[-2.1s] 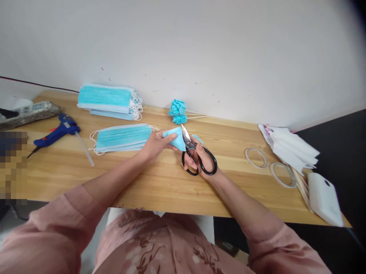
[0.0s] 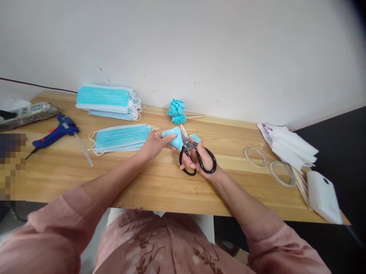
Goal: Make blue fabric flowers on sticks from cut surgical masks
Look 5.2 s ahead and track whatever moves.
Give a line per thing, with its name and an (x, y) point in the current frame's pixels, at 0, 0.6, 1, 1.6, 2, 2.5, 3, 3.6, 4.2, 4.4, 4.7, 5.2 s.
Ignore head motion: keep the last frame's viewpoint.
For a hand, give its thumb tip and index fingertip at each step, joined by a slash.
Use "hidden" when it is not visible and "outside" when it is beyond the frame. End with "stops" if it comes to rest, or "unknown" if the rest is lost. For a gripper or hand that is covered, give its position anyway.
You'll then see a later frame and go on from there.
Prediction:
black-handled scissors: (190, 148) (191, 148) (191, 148) (193, 147) (193, 148) (193, 148) (223, 137) (233, 163) stops
light blue folded mask piece: (174, 137) (175, 137) (178, 138) (179, 136) (179, 137) (179, 138) (173, 140) (174, 146) (166, 134) (169, 139) (166, 142) (178, 149)
blue cut mask square: (195, 139) (195, 139) (195, 139) (195, 139) (195, 139) (195, 139) (195, 139) (195, 139) (178, 150) (175, 154) stops
left hand: (181, 135)/(178, 139) (180, 134)/(177, 138) (182, 136)/(178, 140) (182, 137)/(178, 140) (182, 136)/(178, 139) (182, 136)/(178, 139) (177, 131)/(172, 135) (179, 136)/(174, 137) (171, 127)/(163, 133) (175, 131)/(167, 136) (178, 131)/(169, 137) (173, 136)/(173, 132)
right hand: (201, 139)/(176, 138) (201, 139)/(177, 138) (200, 139)/(174, 140) (200, 140)/(179, 136) (199, 141)/(179, 136) (198, 141)/(180, 138) (210, 135)/(211, 124) (225, 159)/(225, 150) (187, 147)/(183, 142) (184, 133)/(181, 136) (174, 140)/(180, 144) (179, 143)/(184, 148)

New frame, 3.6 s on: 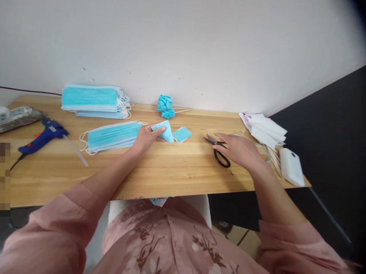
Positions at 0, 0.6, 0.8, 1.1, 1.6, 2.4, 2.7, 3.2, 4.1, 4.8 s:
light blue folded mask piece: (164, 131) (156, 123) (159, 126) (156, 127) (168, 136) (170, 140) (167, 144) stops
blue cut mask square: (182, 135) (170, 142) (167, 145) (167, 145) (167, 145) hidden hidden hidden hidden hidden
thin white tape roll: (237, 140) (237, 140) (237, 140) (237, 140) (237, 140) (238, 141) (242, 135) (202, 144) (189, 147) (188, 146)
left hand: (169, 128)/(165, 130) (161, 121)/(154, 128) (165, 124)/(158, 130) (167, 123)/(160, 131) (164, 129)/(164, 126) (166, 151)/(167, 150) (171, 149)/(175, 145) (192, 143)/(195, 139) (179, 149)/(176, 152) (173, 147)/(172, 151)
right hand: (212, 145)/(212, 138) (178, 138)/(174, 135) (173, 125)/(171, 128) (165, 132)/(171, 136) (170, 135)/(175, 140) (242, 143)/(239, 142) (240, 140)/(240, 142) (214, 146)/(207, 143) (199, 143)/(196, 142) (207, 141)/(198, 142)

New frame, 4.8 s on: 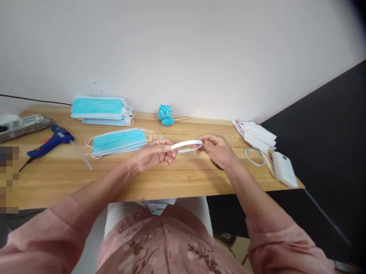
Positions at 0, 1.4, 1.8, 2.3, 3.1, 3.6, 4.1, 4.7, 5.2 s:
black-handled scissors: (217, 163) hidden hidden hidden (216, 148) (187, 151) (185, 148) stops
thin white tape roll: (186, 146) (188, 145) (191, 146) (189, 147) (176, 133) (179, 136) (182, 138) stops
left hand: (173, 147)/(172, 152) (177, 149)/(176, 150) (179, 153)/(183, 152) (180, 150)/(174, 156) (163, 131)/(164, 137) (166, 134)/(168, 139) (169, 137)/(172, 141) (170, 137)/(173, 143) (172, 142)/(173, 143)
right hand: (202, 142)/(195, 144) (196, 149)/(192, 152) (197, 151)/(192, 153) (198, 147)/(192, 144) (210, 156)/(205, 146) (186, 152)/(179, 152) (184, 147)/(178, 148) (184, 147)/(178, 148) (183, 146)/(183, 152)

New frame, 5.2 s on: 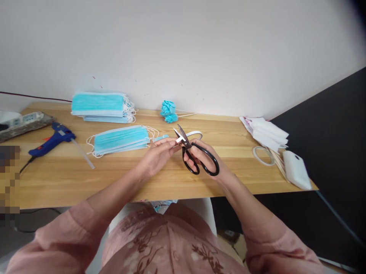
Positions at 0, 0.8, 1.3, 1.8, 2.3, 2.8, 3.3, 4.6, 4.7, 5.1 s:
black-handled scissors: (190, 148) (199, 158) (196, 156) (192, 152) (192, 152) (192, 152) (192, 151) (203, 158) stops
thin white tape roll: (190, 139) (181, 130) (182, 132) (186, 135) (186, 135) (186, 135) (186, 134) (184, 137) stops
left hand: (177, 141)/(178, 142) (175, 138)/(175, 135) (175, 138)/(176, 137) (179, 141)/(179, 141) (179, 142)/(179, 141) (179, 142)/(180, 141) (179, 143)/(179, 142) (179, 143)/(178, 147) stops
right hand: (189, 147)/(188, 152) (211, 162)/(192, 159) (197, 158)/(192, 161) (195, 154)/(190, 158) (197, 152)/(191, 157) (196, 153)/(190, 156) (196, 152)/(191, 156) (209, 162)/(195, 162) stops

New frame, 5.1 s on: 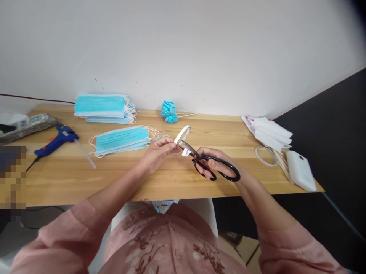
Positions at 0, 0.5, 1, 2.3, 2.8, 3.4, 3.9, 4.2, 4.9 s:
left hand: (178, 144)/(177, 146) (177, 143)/(176, 148) (179, 145)/(178, 150) (177, 144)/(177, 150) (181, 150)/(178, 152) (182, 152)/(179, 154) stops

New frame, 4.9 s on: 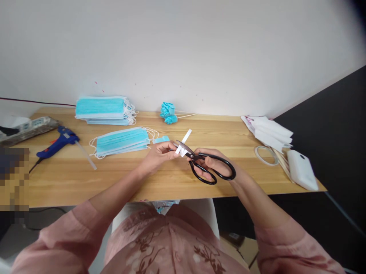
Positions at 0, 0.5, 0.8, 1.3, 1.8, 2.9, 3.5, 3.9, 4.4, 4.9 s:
black-handled scissors: (198, 158) (199, 158) (192, 172) (206, 162) (203, 161) (207, 160) (201, 160) (198, 158) stops
left hand: (182, 153)/(176, 156) (180, 151)/(177, 154) (178, 146)/(176, 152) (175, 145)/(173, 154) (174, 146)/(171, 154) (173, 143)/(172, 148) (175, 144)/(172, 150) (175, 144)/(173, 150) (175, 145)/(173, 151) (176, 147)/(172, 152)
right hand: (205, 159)/(190, 163) (204, 158)/(190, 163) (192, 179)/(186, 174) (220, 170)/(198, 167) (214, 166)/(194, 167) (219, 165)/(198, 165) (212, 164)/(195, 166) (208, 162)/(191, 164) (206, 160)/(189, 161) (201, 160)/(189, 163)

